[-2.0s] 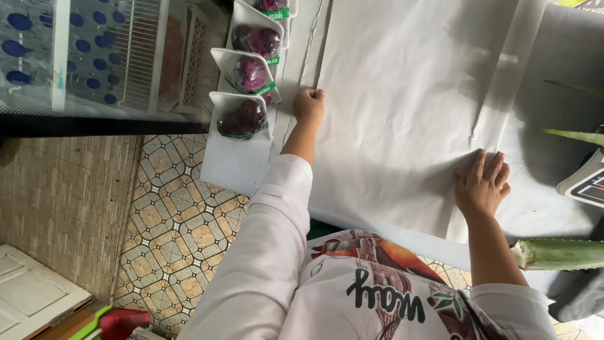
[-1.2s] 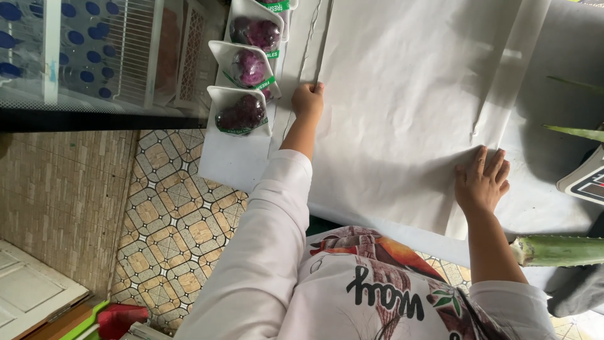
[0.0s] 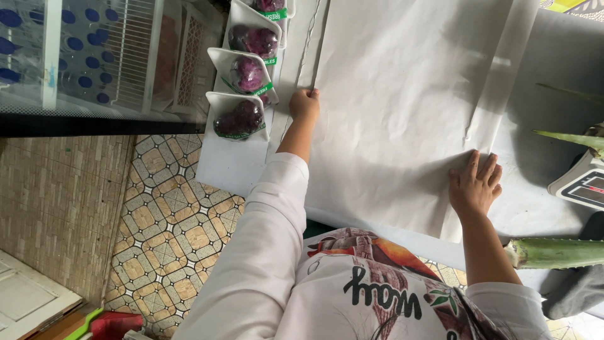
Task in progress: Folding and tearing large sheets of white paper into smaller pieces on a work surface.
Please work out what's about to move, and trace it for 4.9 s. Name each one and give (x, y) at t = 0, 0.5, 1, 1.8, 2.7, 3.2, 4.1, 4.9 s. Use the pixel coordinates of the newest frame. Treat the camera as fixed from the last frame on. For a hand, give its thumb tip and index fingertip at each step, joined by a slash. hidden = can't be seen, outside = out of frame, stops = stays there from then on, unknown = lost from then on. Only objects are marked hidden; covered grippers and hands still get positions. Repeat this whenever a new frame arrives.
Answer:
large white paper sheet: (406, 94) (403, 95) (410, 88) (400, 95) (403, 110) (388, 130) (405, 100) (402, 93)
left hand: (315, 89)/(316, 98) (313, 90)/(315, 99) (343, 86)/(343, 71) (359, 95)/(354, 53) (360, 87)/(372, 63) (456, 212)/(471, 183) (392, 200)/(401, 171) (379, 199)/(396, 171)
right hand: (454, 170)/(478, 153) (450, 172)/(473, 150) (440, 146)/(457, 131) (498, 27)/(532, 15) (445, 204)/(471, 185) (428, 231)/(457, 211) (432, 214)/(445, 198) (480, 129)/(514, 110)

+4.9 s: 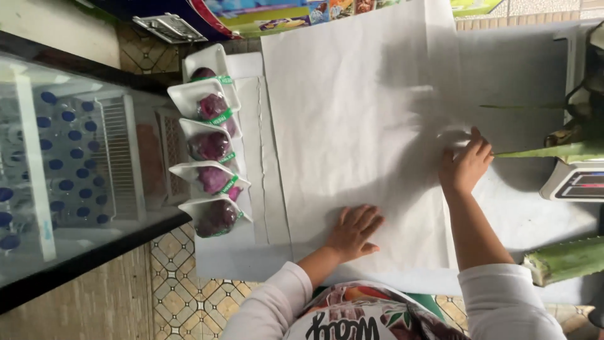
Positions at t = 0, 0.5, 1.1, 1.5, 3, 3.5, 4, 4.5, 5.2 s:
large white paper sheet: (363, 142) (362, 140) (367, 160) (368, 157) (362, 158) (369, 149) (365, 148) (360, 159) (380, 194)
left hand: (377, 249)/(383, 219) (379, 240)/(379, 218) (413, 261)/(418, 232) (425, 257)/(438, 227) (426, 229)/(432, 207) (449, 213)/(469, 189) (445, 217)/(452, 221) (380, 284)/(393, 279) (324, 299)/(331, 283)
right hand: (451, 153)/(476, 129) (443, 157)/(456, 153) (454, 189)/(453, 191) (418, 174)/(443, 143) (430, 218)/(454, 192) (413, 310)/(441, 293) (423, 262)/(442, 254) (413, 266)/(426, 245) (470, 302)/(454, 285)

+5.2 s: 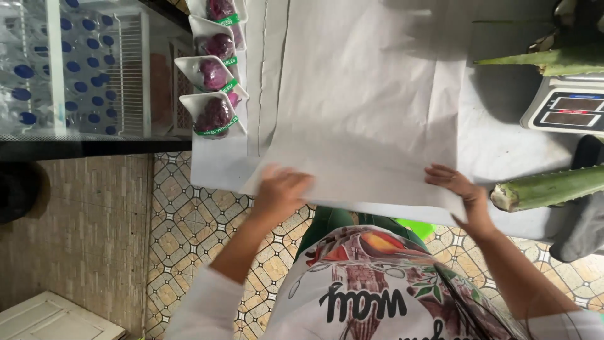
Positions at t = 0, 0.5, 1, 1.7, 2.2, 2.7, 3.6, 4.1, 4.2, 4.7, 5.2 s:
large white paper sheet: (368, 94) (384, 120) (377, 154) (367, 143) (358, 134) (359, 135) (357, 146) (358, 147) (356, 145) (356, 144) (365, 105)
left hand: (305, 198)/(313, 180) (286, 156)/(285, 134) (282, 187)/(280, 183) (288, 157)/(281, 157) (281, 161)/(269, 161) (281, 156)/(280, 158) (284, 174)/(283, 172) (280, 166)/(281, 168) (278, 166)/(279, 171) (285, 192)/(282, 191) (287, 156)/(284, 159)
right hand: (437, 202)/(425, 183) (505, 221)/(487, 216) (477, 184)/(477, 182) (454, 183)/(450, 186) (443, 166)/(441, 160) (442, 158)/(446, 170) (445, 166)/(444, 171) (442, 171)/(442, 168) (442, 176)/(442, 175) (439, 188)/(438, 188) (453, 149)/(453, 156)

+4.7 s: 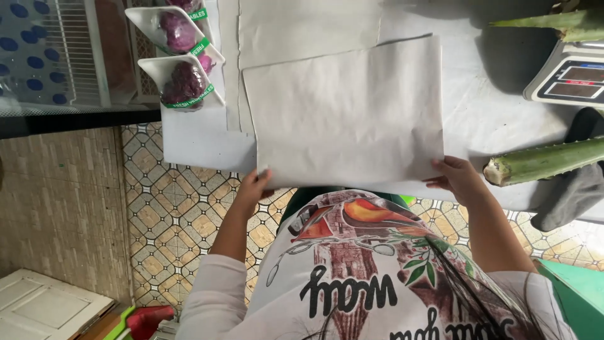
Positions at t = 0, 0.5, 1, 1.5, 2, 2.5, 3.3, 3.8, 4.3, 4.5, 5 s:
large white paper sheet: (346, 115) (358, 70) (361, 77) stops
left hand: (270, 170)/(267, 167) (270, 129)/(267, 132) (272, 131)/(270, 140) (271, 133)/(268, 141) (268, 131)/(265, 139) (268, 131)/(263, 141) (268, 129)/(264, 139) (269, 129)/(264, 139) (269, 129)/(264, 140) (269, 129)/(264, 138) (262, 134)/(269, 124)
right hand: (431, 162)/(429, 161) (449, 121)/(447, 128) (447, 131)/(442, 139) (447, 127)/(446, 142) (442, 133)/(444, 141) stops

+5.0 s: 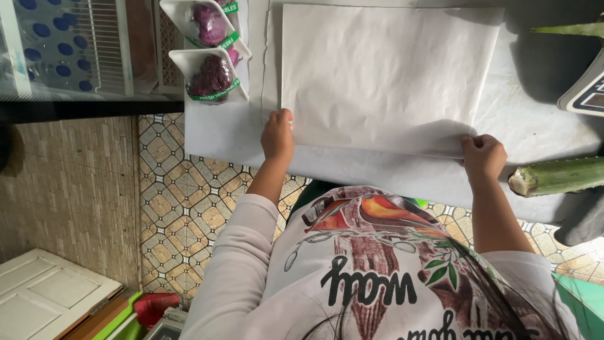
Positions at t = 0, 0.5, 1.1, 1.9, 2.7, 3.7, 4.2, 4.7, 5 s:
large white paper sheet: (385, 78) (386, 78) (386, 81) (382, 83) (382, 85) (383, 85) (384, 75) (389, 62) (382, 61)
left hand: (282, 131)/(290, 121) (293, 130)/(324, 111) (322, 142)/(322, 110) (350, 147)/(357, 125) (302, 145)/(302, 123) (353, 140)/(347, 144) (355, 131)/(354, 135) (367, 116)/(368, 121) (359, 109)/(357, 120)
right hand: (465, 137)/(466, 144) (473, 139)/(471, 146) (469, 140)/(475, 142) (437, 137)/(452, 117) (439, 178)/(459, 156) (394, 155)/(391, 151) (379, 141)/(378, 141) (390, 125)/(390, 123) (434, 127)/(433, 124)

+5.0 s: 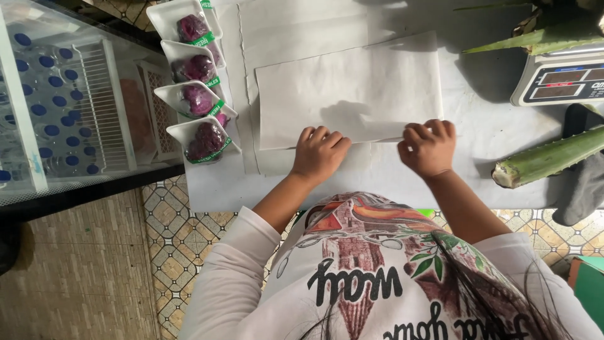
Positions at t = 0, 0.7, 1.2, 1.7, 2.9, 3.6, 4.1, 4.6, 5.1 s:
large white paper sheet: (349, 96) (344, 99) (330, 96) (342, 97) (393, 95) (409, 118) (374, 150) (388, 158) (404, 149)
left hand: (339, 140)/(340, 150) (321, 139)/(322, 147) (342, 129)/(343, 138) (350, 133)/(350, 139) (247, 111)/(249, 93) (392, 111)/(378, 131) (344, 123)/(352, 142) (380, 148)/(380, 152) (292, 120)/(303, 120)
right hand: (410, 141)/(408, 139) (378, 143)/(375, 140) (427, 123)/(427, 124) (358, 132)/(362, 133) (424, 79)/(423, 95) (433, 98)/(431, 106) (555, 77)/(542, 83) (413, 141)/(405, 156) (438, 121)/(457, 149)

